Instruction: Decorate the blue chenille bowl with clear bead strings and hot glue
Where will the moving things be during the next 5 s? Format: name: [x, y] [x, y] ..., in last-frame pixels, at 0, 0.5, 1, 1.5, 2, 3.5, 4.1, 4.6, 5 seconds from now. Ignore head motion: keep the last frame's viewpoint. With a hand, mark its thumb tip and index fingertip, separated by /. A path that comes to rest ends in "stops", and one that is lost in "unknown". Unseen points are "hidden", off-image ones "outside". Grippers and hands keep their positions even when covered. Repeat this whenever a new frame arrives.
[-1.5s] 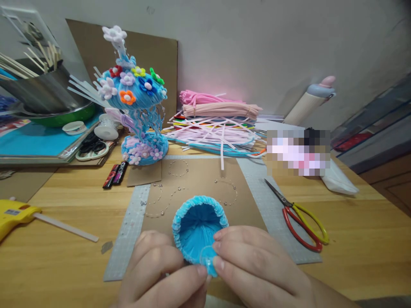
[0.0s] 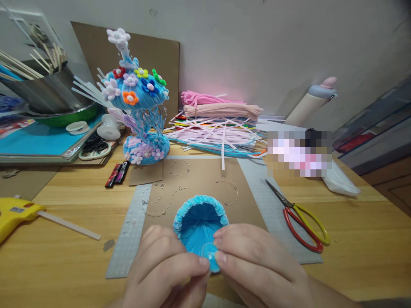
small blue chenille disc: [211, 257] [211, 257] [211, 257] [211, 257] [211, 257] [210, 257] [221, 223] [212, 206] [212, 217]
left hand: [194, 258]/[204, 267] [196, 260]/[205, 267] [196, 261]/[204, 266] [196, 261]/[204, 266] [197, 259]/[206, 264] [196, 257]/[205, 265] [204, 228]/[216, 233] [197, 214]/[206, 215] [195, 228]/[205, 226]
right hand: [230, 268]/[218, 265] [232, 269]/[220, 266] [232, 271]/[218, 264] [230, 272]/[218, 264] [231, 273]/[218, 265] [231, 274]/[218, 267] [240, 237]/[226, 231] [227, 221]/[216, 215] [226, 226]/[216, 220]

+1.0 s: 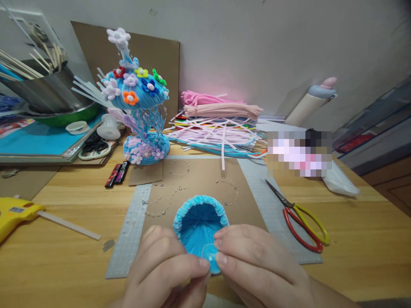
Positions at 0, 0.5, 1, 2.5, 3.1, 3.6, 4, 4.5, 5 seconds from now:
small blue chenille disc: [211, 258] [211, 257] [211, 257] [211, 257] [222, 223] [212, 206] [212, 217] [218, 246] [219, 250]
left hand: [196, 262]/[204, 266] [196, 262]/[205, 266] [197, 260]/[206, 265] [196, 257]/[205, 265] [204, 229]/[217, 233] [197, 214]/[206, 215] [195, 228]/[206, 226] [205, 229]/[209, 229] [205, 235]/[204, 243]
right hand: [232, 272]/[218, 264] [230, 272]/[218, 264] [231, 273]/[219, 265] [232, 275]/[218, 267] [240, 238]/[226, 231] [227, 221]/[216, 215] [226, 226]/[216, 221] [239, 254]/[225, 252] [237, 253]/[222, 250]

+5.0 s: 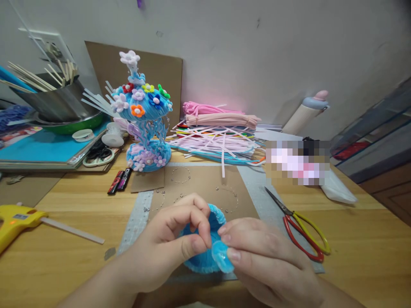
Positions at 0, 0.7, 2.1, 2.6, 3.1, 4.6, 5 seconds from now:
blue chenille bowl: [204, 240] [204, 240] [200, 222] [202, 199] [202, 203] stops
small blue chenille disc: [222, 256] [225, 229] [212, 215] [206, 199] [204, 201] [205, 205] [205, 204]
left hand: [209, 241]/[207, 249] [190, 218]/[191, 228] [185, 213]/[190, 208] [198, 213]/[184, 193] [199, 213]/[185, 198] [200, 218]/[191, 195] [199, 219]/[190, 195]
right hand: [239, 259]/[225, 255] [231, 231]/[228, 228] [214, 216]/[215, 216] [208, 200]/[209, 201] stops

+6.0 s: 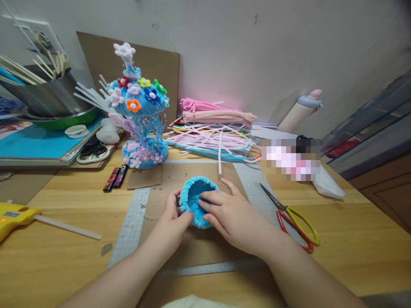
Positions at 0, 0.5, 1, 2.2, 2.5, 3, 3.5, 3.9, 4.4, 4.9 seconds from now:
blue chenille bowl: [200, 202] [199, 202] [197, 202] [189, 212] [189, 212] [193, 206] [190, 209] [189, 211] [194, 208] [199, 210]
left hand: [194, 211]/[187, 191] [194, 211]/[190, 193] [190, 210]/[188, 195] [189, 203]/[173, 176] [189, 202]/[172, 176] [187, 198]/[176, 181] [188, 208]/[190, 206] [188, 207]/[191, 207] [187, 210]/[188, 211] [188, 204]/[187, 211]
right hand: [205, 215]/[197, 209] [203, 215]/[196, 210] [200, 212]/[194, 213] [194, 219]/[190, 192] [194, 221]/[190, 192] [201, 206]/[198, 189] [194, 220]/[195, 190] [192, 223]/[195, 190] [200, 206]/[197, 190] [218, 192]/[216, 190]

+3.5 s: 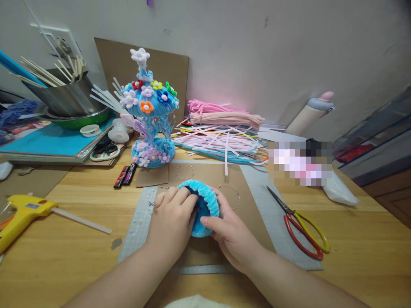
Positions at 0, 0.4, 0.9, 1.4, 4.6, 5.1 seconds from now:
blue chenille bowl: [198, 208] [197, 210] [201, 207] [207, 209] stops
yellow hot glue gun: [25, 211] [25, 211] [25, 211] hidden [154, 221] [173, 222]
left hand: [196, 206]/[197, 205] [195, 206]/[198, 206] [194, 209]/[196, 210] [196, 203]/[195, 210] [164, 234]/[170, 242] [187, 234]/[183, 231]
right hand: [202, 219]/[203, 189] [200, 222]/[203, 190] [208, 206]/[205, 189] [226, 192]/[224, 190] [226, 212]/[223, 217] [224, 214]/[223, 221]

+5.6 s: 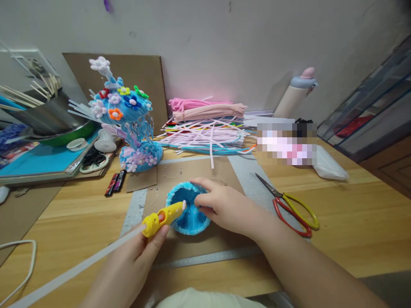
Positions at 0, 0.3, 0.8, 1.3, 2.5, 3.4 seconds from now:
yellow hot glue gun: [162, 220] [162, 218] [163, 217] [163, 217] [165, 220] [139, 211]

